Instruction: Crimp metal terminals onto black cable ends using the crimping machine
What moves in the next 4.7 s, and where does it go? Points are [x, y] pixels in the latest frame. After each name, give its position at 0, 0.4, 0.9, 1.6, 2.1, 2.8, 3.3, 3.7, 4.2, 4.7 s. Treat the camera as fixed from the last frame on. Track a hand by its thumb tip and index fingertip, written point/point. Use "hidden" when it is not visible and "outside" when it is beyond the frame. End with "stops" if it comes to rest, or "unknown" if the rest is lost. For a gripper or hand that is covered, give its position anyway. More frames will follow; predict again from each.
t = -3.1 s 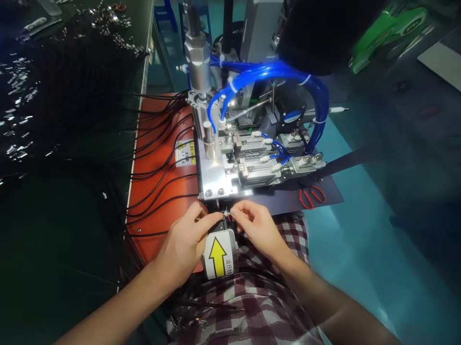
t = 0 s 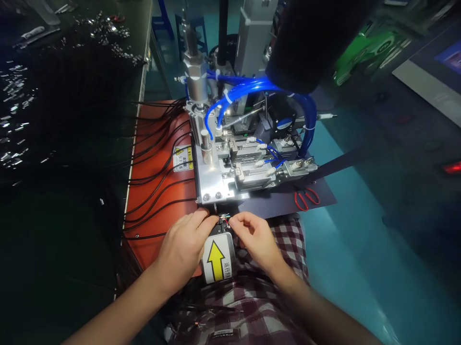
black cable with stripped end: [223, 218] [223, 218] [223, 218] [222, 218] [220, 217] [218, 217] [158, 209] stops
black cable with stripped end: hidden hidden hidden hidden hidden hidden hidden hidden [219, 246] [243, 242]
left hand: [206, 228]/[217, 221] [206, 227]/[218, 219] [206, 227]/[218, 218] [208, 233]/[218, 221] [209, 231]/[223, 220] [188, 254]/[194, 226] [187, 242]/[189, 218] [177, 305]/[168, 326] [203, 262]/[210, 246] [239, 247]/[242, 233]
right hand: [229, 217]/[231, 226] [233, 219]/[231, 227] [230, 211]/[232, 223] [225, 211]/[228, 221] [224, 210]/[227, 219] [225, 210]/[228, 220] [247, 210]/[245, 219] [255, 216]/[257, 229] [246, 239]/[247, 255] [255, 249]/[256, 238]

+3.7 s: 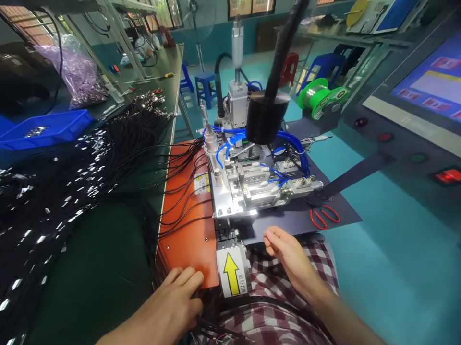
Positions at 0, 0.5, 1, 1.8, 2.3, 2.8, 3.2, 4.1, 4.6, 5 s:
black cable with stripped end: hidden [234, 251] [253, 248] [256, 255] [249, 245] [244, 243] [247, 245] [246, 245] [242, 243] [242, 242]
left hand: [202, 302]/[195, 319] [221, 264]/[226, 252] [249, 251]/[252, 242] [252, 256]/[253, 268] [247, 246]/[247, 255] [246, 241]/[246, 243] [248, 245]/[247, 250] [247, 247]/[245, 254] [245, 243]/[244, 251] [244, 241]/[243, 249]
right hand: [265, 229]/[269, 242] [255, 246]/[258, 261] [263, 255]/[263, 245] [260, 241]/[257, 248] [254, 230]/[256, 242] [245, 244]/[247, 253] [253, 240]/[253, 247] [250, 237]/[255, 247] [243, 243]/[248, 249] [242, 243]/[247, 249]

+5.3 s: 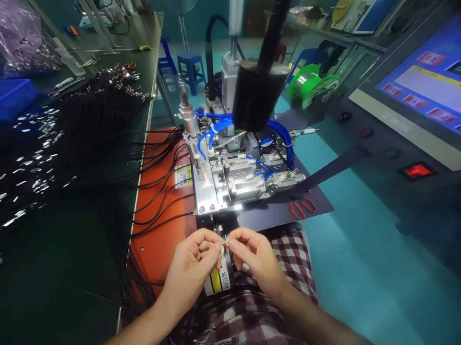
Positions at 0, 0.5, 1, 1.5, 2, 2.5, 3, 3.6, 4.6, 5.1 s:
black cable with stripped end: [224, 241] [224, 241] [224, 241] [222, 245] [225, 246] [224, 242] [219, 227] stops
left hand: [226, 240]/[223, 248] [226, 242]/[223, 250] [226, 241]/[224, 245] [226, 241]/[220, 249] [229, 245]/[224, 256] [219, 244]/[221, 249] [202, 239]/[218, 232] [203, 237]/[218, 227] [208, 237]/[218, 228] [208, 236]/[217, 227]
right hand: [227, 240]/[228, 246] [227, 240]/[229, 246] [225, 246]/[228, 250] [222, 252]/[223, 260] [227, 244]/[230, 249] [228, 236]/[233, 245] [222, 222]/[229, 233] [221, 222]/[227, 231] [225, 222]/[227, 231] [228, 225]/[228, 231]

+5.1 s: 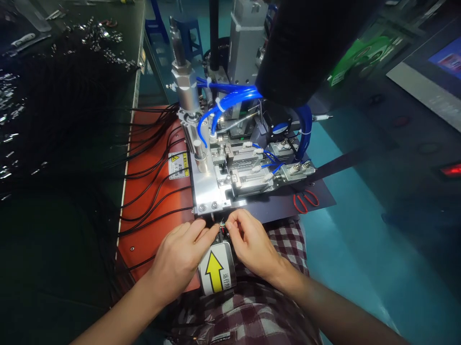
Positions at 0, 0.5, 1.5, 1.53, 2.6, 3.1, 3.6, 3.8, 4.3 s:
left hand: [208, 237]/[218, 225] [207, 239]/[218, 228] [203, 236]/[214, 228] [203, 236]/[214, 228] [204, 238]/[214, 229] [199, 241]/[213, 228] [202, 242]/[217, 228] stops
right hand: [230, 223]/[230, 230] [226, 221]/[230, 230] [225, 219]/[224, 225] [225, 219]/[224, 225] [229, 222]/[230, 231] [225, 219]/[228, 228] stops

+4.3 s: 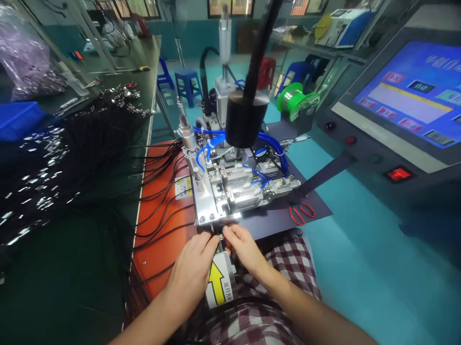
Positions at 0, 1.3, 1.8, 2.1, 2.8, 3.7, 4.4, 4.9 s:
black cable with stripped end: [220, 237] [166, 237] stops
black cable with stripped end: hidden hidden [204, 274] [228, 261] [232, 257] [226, 254] [227, 253] [230, 258]
left hand: [208, 250]/[221, 239] [183, 299]/[195, 306] [172, 290]/[175, 299] [218, 271]/[224, 272] [231, 258]/[226, 263] [224, 250]/[224, 256] [228, 253]/[225, 257] [231, 257]/[228, 262]
right hand: [223, 226]/[227, 239] [247, 230]/[245, 241] [248, 250]/[236, 268] [234, 259]/[238, 281] [241, 242]/[242, 257] [226, 257]/[230, 265] [230, 251]/[233, 259] [232, 248]/[235, 257]

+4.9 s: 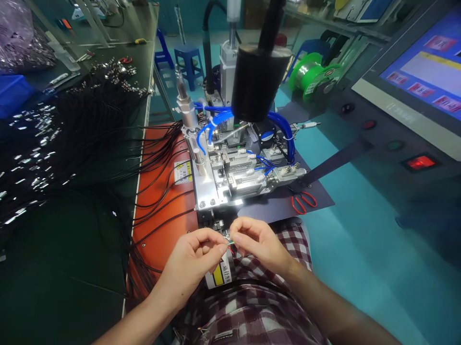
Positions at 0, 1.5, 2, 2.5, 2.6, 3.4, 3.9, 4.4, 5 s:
right hand: [232, 234]/[235, 243] [226, 240]/[229, 245] [228, 239]/[228, 244] [228, 236]/[230, 241] [227, 239]/[229, 243] [226, 242]/[230, 244] [225, 240]/[229, 244] [226, 240]/[230, 244] [228, 238]/[230, 247]

